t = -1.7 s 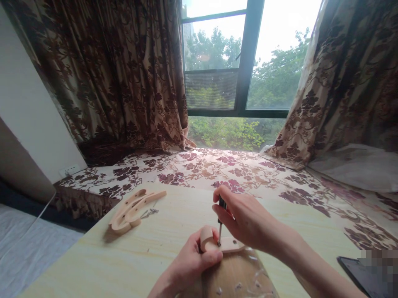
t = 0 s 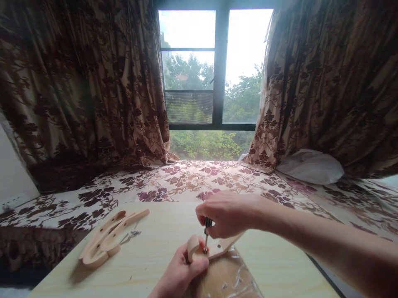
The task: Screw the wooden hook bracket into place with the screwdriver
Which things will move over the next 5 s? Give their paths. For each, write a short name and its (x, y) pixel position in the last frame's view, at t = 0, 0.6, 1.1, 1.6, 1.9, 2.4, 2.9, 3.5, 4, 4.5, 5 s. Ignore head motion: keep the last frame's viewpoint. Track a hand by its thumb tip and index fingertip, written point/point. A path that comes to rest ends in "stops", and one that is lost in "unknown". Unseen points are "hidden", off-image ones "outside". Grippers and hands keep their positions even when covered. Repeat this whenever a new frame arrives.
right hand: (213, 230)/(206, 228) (213, 232)/(208, 229) (215, 231)/(210, 229) (215, 233)/(209, 229) (214, 231)/(210, 230) (215, 225)/(206, 224) (212, 230)/(209, 232) (215, 231)/(210, 235) (214, 230)/(210, 234) (217, 230)/(205, 230) (215, 227)/(211, 227)

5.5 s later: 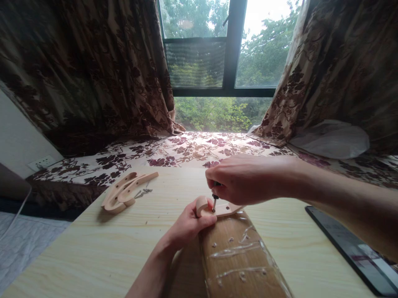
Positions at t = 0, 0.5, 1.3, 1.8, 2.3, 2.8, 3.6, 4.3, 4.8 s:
right hand: (219, 187)/(227, 193) (217, 188)/(218, 191) (223, 187)/(222, 194) (222, 186)/(230, 193) (214, 187)/(221, 191) (214, 188)/(223, 193) (220, 188)/(217, 189) (228, 190)/(224, 194) (217, 184)/(216, 184)

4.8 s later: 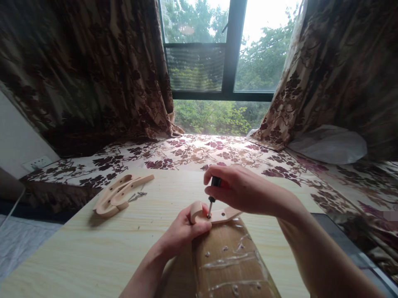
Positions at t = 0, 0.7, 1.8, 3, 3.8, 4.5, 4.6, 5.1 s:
right hand: (211, 190)/(210, 189) (211, 190)/(211, 189) (208, 188)/(214, 191) (211, 191)/(214, 193) (208, 185)/(215, 188) (208, 196)/(213, 197) (208, 197)/(214, 199) (208, 194)/(214, 198)

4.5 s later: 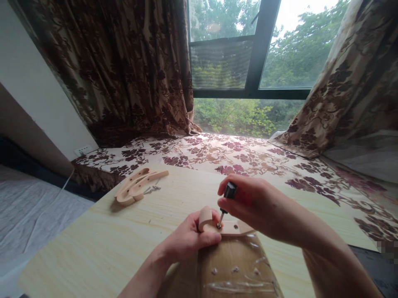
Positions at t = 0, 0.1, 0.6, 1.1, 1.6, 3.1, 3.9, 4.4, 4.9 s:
right hand: (219, 204)/(225, 205) (219, 205)/(226, 208) (220, 202)/(226, 207) (217, 210)/(224, 214) (217, 208)/(224, 212) (217, 207)/(223, 208) (216, 200)/(225, 204) (216, 201)/(226, 208) (218, 204)/(227, 210)

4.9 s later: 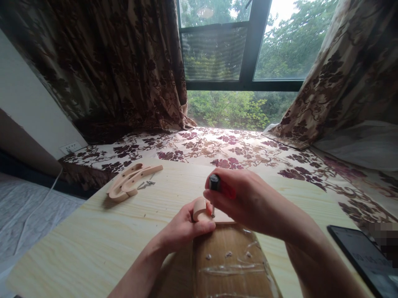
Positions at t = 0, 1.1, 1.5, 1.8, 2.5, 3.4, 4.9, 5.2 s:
right hand: (211, 195)/(220, 200) (210, 189)/(220, 196) (214, 196)/(219, 201) (213, 196)/(215, 195) (215, 192)/(221, 198) (211, 196)/(217, 201) (209, 194)/(216, 200) (209, 183)/(220, 191)

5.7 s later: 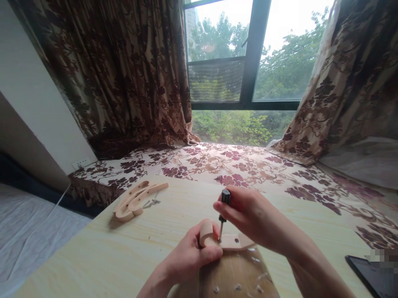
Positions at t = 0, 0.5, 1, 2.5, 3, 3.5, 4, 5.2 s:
black-handled screwdriver: (224, 209) (224, 209) (225, 209) (223, 212) (222, 211) (226, 214) (225, 215) (216, 218)
curved wooden hook bracket: (226, 242) (226, 242) (226, 242) (227, 241) (227, 241) (227, 242) (227, 242) (211, 241)
right hand: (217, 207)/(230, 216) (217, 206)/(227, 214) (217, 207)/(228, 217) (217, 216)/(227, 222) (216, 216)/(228, 223) (222, 216)/(230, 223) (221, 220)/(224, 222) (220, 220)/(216, 220)

